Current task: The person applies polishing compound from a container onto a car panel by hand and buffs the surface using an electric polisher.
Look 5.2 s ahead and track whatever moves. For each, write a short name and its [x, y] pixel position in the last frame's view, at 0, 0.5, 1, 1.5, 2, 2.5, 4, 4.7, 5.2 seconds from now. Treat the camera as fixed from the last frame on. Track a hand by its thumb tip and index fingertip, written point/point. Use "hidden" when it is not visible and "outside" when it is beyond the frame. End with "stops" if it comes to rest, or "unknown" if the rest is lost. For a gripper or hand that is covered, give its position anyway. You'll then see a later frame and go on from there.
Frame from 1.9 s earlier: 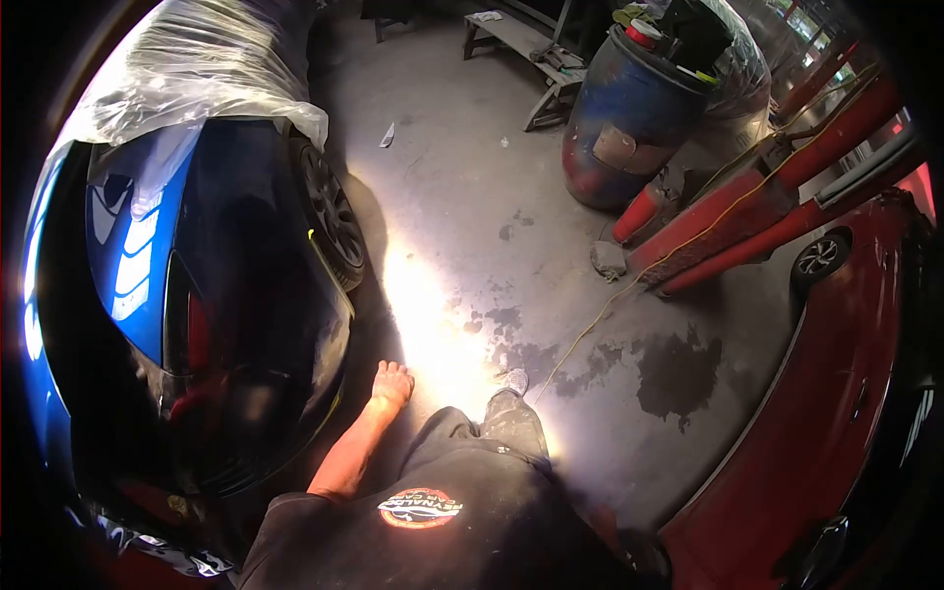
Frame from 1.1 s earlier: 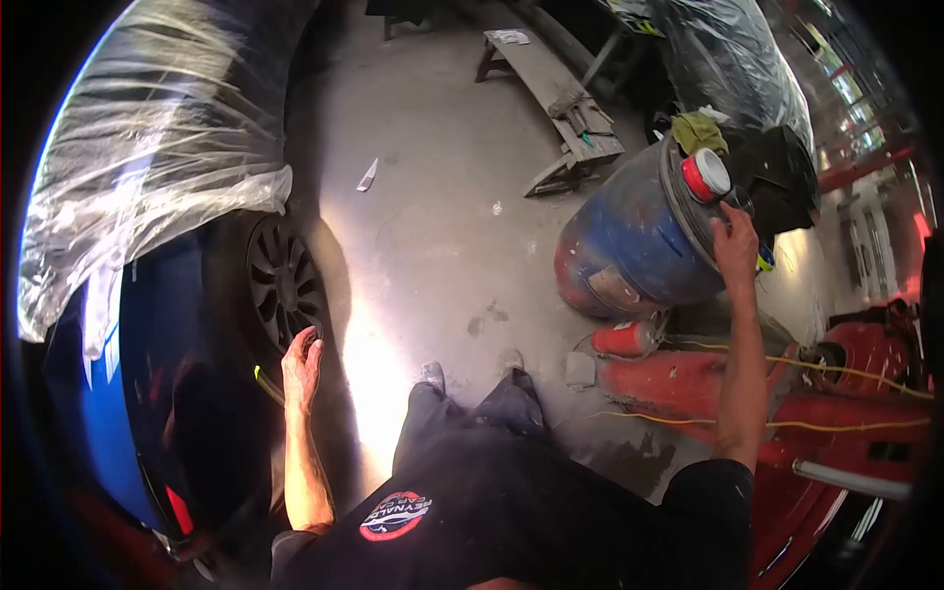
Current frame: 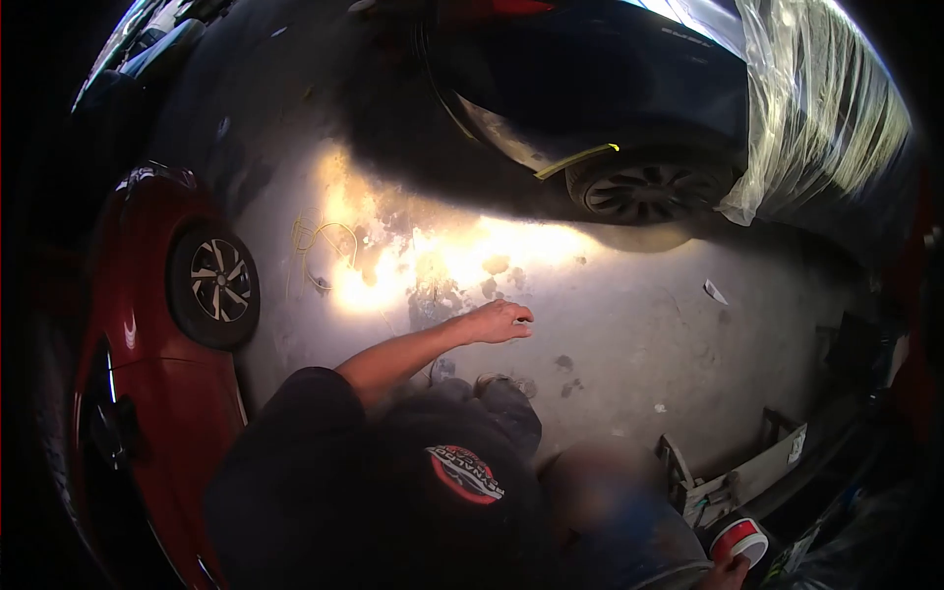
red and white compound tub: [737, 543] [374, 293] [322, 189] [293, 114] [292, 61] [275, 20] outside outside outside
left hand: [527, 334]/[528, 321] [339, 278]/[372, 264] [301, 187]/[304, 178] [281, 111]/[284, 114] [284, 57]/[288, 60] [271, 15]/[275, 21] outside outside outside
right hand: [732, 551]/[736, 557] [396, 342]/[383, 329] [348, 199]/[332, 180] [315, 125]/[307, 121] [302, 63]/[298, 64] [283, 21]/[282, 23] outside outside outside

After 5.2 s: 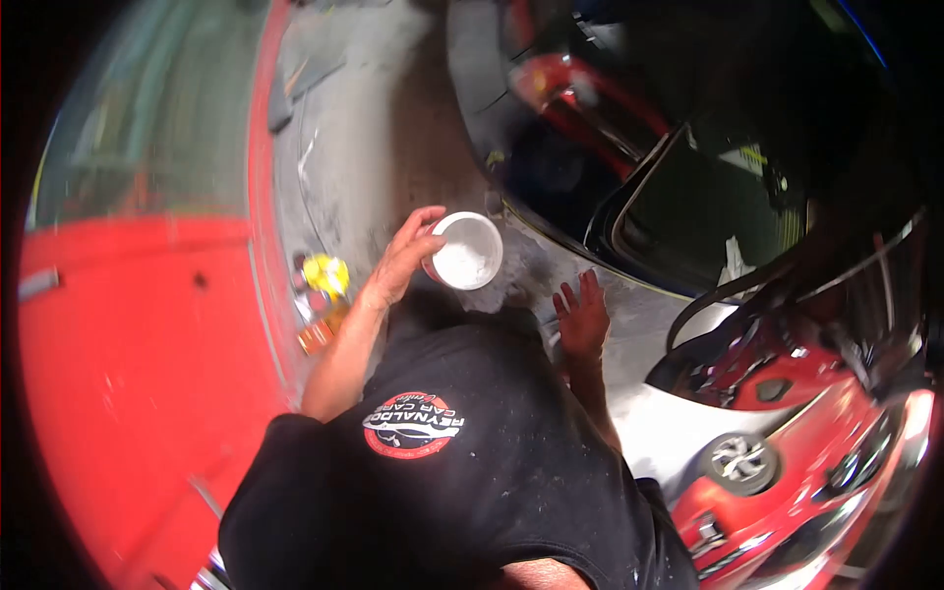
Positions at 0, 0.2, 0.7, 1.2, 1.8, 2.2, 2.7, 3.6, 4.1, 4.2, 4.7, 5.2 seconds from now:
red and white compound tub: [463, 251] [419, 201] [392, 184] [390, 136] [382, 126] [376, 140] [380, 132] [408, 154] [397, 139] [397, 144] [410, 161] [534, 252]
left hand: [439, 238]/[444, 214] [398, 182]/[415, 162] [394, 170]/[419, 164] [409, 122]/[429, 122] [405, 114]/[424, 119] [404, 141]/[425, 142] [406, 128]/[430, 132] [435, 145]/[451, 147] [430, 142]/[440, 141] [430, 143]/[440, 143] [437, 164]/[451, 169] [560, 258]/[571, 254]
right hand: [600, 289]/[588, 272] [574, 271]/[567, 256] [519, 299]/[516, 269] [549, 223]/[560, 224] [512, 203]/[530, 209] [517, 221]/[532, 228] [510, 205]/[546, 211] [396, 189]/[431, 190] [517, 217]/[545, 228] [491, 214]/[520, 219] [400, 219]/[419, 213] [421, 332]/[441, 344]

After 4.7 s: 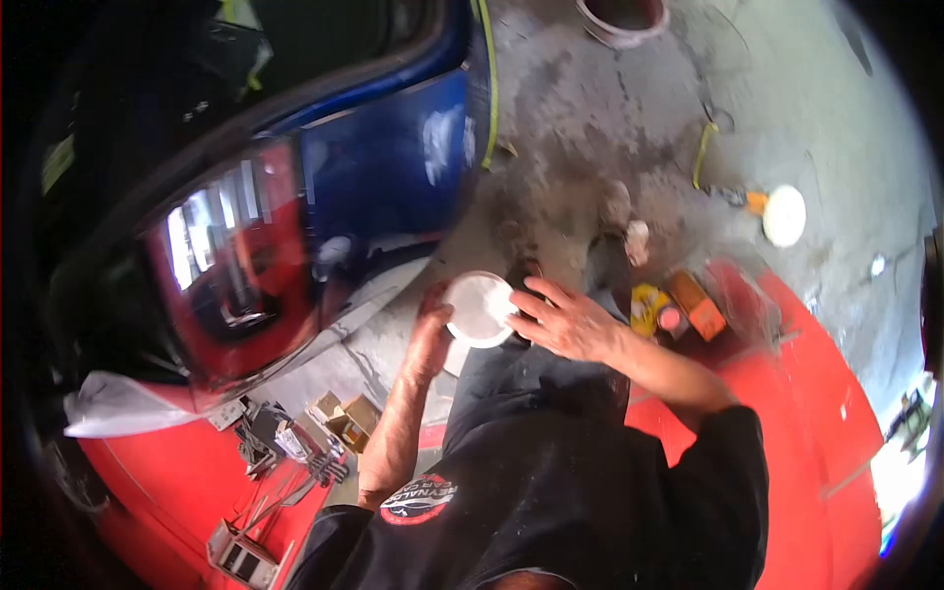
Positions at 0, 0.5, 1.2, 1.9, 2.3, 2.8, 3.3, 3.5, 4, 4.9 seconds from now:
red and white compound tub: [478, 310] [505, 128] [338, 33] [339, 6] stops
yellow electric polisher with wool pad: [767, 208] [767, 208] [767, 208] [767, 208] [767, 208] [767, 208] [767, 208] [767, 208] [760, 204] [814, 179]
left hand: [455, 311]/[458, 281] [467, 125]/[457, 101] outside outside [718, 222]/[723, 184] [719, 225]/[708, 207] [731, 238]/[720, 226] [729, 238]/[716, 227] [740, 235]/[727, 227] [752, 218]/[748, 177]
right hand: [537, 335]/[519, 317] [680, 267]/[691, 233] [724, 261]/[730, 248] [764, 295]/[774, 289] [794, 235]/[799, 242] [782, 204]/[791, 209] [784, 219]/[795, 227] [787, 218]/[790, 224] [785, 243]/[786, 224] [834, 224]/[832, 220]

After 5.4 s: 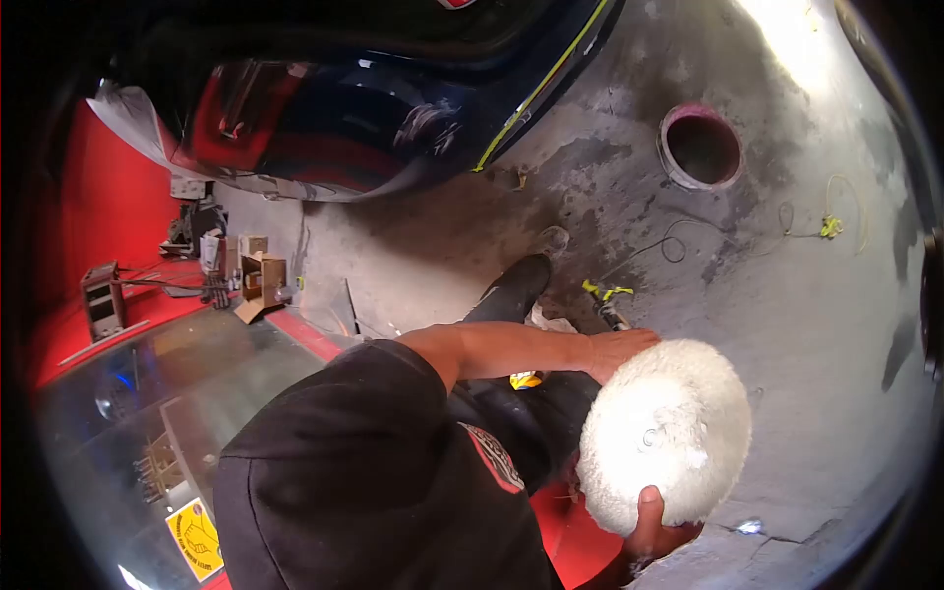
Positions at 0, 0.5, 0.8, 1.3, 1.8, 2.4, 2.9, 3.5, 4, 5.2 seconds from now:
yellow electric polisher with wool pad: [656, 413] [666, 429] [702, 449] hidden hidden [489, 306] [457, 282] [450, 251] [428, 288] [393, 309]
left hand: [637, 397]/[667, 365] [608, 476]/[641, 430] [649, 507]/[681, 443] outside unknown
right hand: [649, 495]/[704, 461] [730, 563]/[768, 530] [594, 523]/[644, 476] [610, 578]/[673, 551] [667, 574]/[744, 552] [487, 450]/[535, 409] [462, 405]/[498, 368] [457, 356]/[490, 322] [461, 395]/[499, 354] [474, 411]/[501, 377]

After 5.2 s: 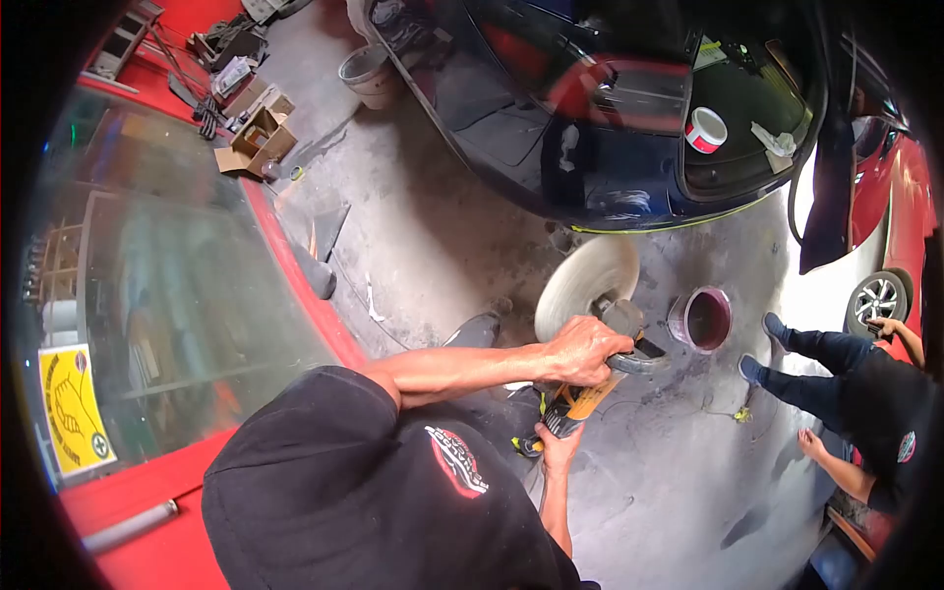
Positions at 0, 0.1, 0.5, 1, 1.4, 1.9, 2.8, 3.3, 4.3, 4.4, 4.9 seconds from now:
yellow electric polisher with wool pad: [605, 339] [600, 334] [583, 318] [617, 314] [584, 297] [573, 284] [620, 269] [580, 272] [617, 273] [634, 271] [590, 269]
left hand: [605, 364]/[619, 353] [593, 353]/[613, 342] [580, 326]/[585, 317] [618, 322]/[623, 317] [574, 301]/[583, 298] [565, 287]/[570, 284] [622, 272]/[630, 267] [586, 279]/[594, 276] [618, 276]/[626, 273] [637, 274]/[646, 272] [597, 279]/[603, 275]
right hand: [536, 427]/[566, 410] [529, 418]/[560, 401] [530, 405]/[562, 387] [555, 398]/[590, 381] [532, 368]/[568, 358] [530, 350]/[564, 342] [564, 337]/[597, 332] [536, 348]/[567, 338] [563, 342]/[591, 337] [572, 340]/[601, 336] [550, 345]/[576, 335]

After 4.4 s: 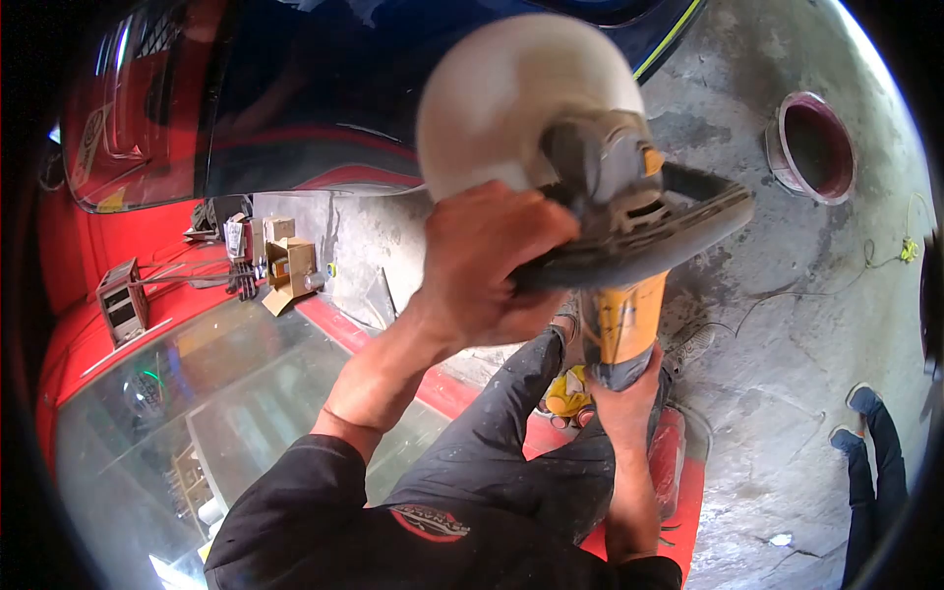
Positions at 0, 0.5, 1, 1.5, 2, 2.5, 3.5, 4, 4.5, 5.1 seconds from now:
yellow electric polisher with wool pad: [605, 201] [523, 255] [587, 192] [555, 240] [582, 233] [604, 214] [596, 182] [577, 210] [534, 256] [568, 234]
left hand: [552, 257]/[558, 242] [468, 332]/[465, 323] [538, 283]/[539, 255] [505, 320]/[504, 304] [527, 297]/[529, 289] [550, 285]/[557, 273] [575, 268]/[585, 239] [538, 303]/[548, 274] [474, 346]/[461, 325] [494, 308]/[498, 302]
right hand: [586, 370]/[643, 330] [556, 392]/[604, 343] [579, 359]/[638, 315] [568, 384]/[618, 339] [576, 382]/[627, 341] [586, 374]/[640, 336] [547, 364]/[600, 321] [553, 383]/[606, 339] [556, 388]/[608, 346] [583, 370]/[637, 330]

